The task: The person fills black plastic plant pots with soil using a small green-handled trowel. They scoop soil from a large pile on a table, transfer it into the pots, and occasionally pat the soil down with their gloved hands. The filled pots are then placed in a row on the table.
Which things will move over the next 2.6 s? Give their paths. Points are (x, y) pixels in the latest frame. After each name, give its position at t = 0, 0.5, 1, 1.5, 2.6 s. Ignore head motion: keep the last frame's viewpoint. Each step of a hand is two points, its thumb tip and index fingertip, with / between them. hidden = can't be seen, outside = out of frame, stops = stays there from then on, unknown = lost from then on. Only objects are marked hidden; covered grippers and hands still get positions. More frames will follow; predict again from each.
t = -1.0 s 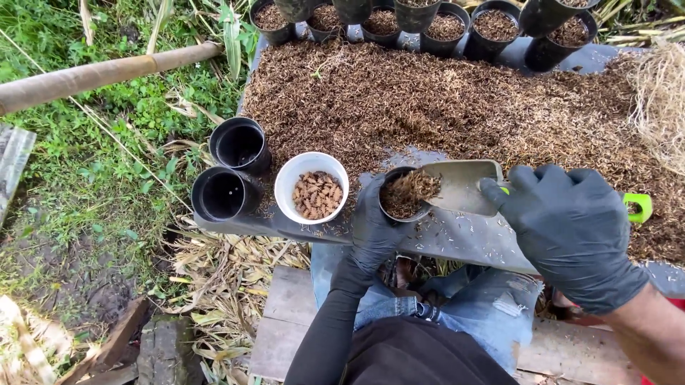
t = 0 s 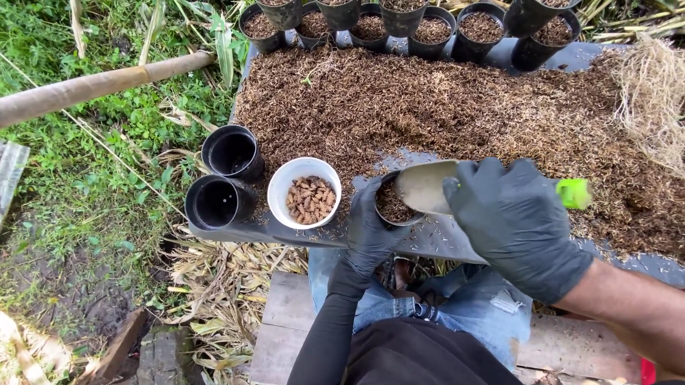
green-handled metal trowel: (455, 188) (448, 198) (483, 185) (479, 187) (460, 175)
right hand: (468, 176)/(484, 188) (454, 186)/(476, 188) (482, 177)/(524, 179) (496, 206)/(500, 185) (449, 188)/(452, 180)

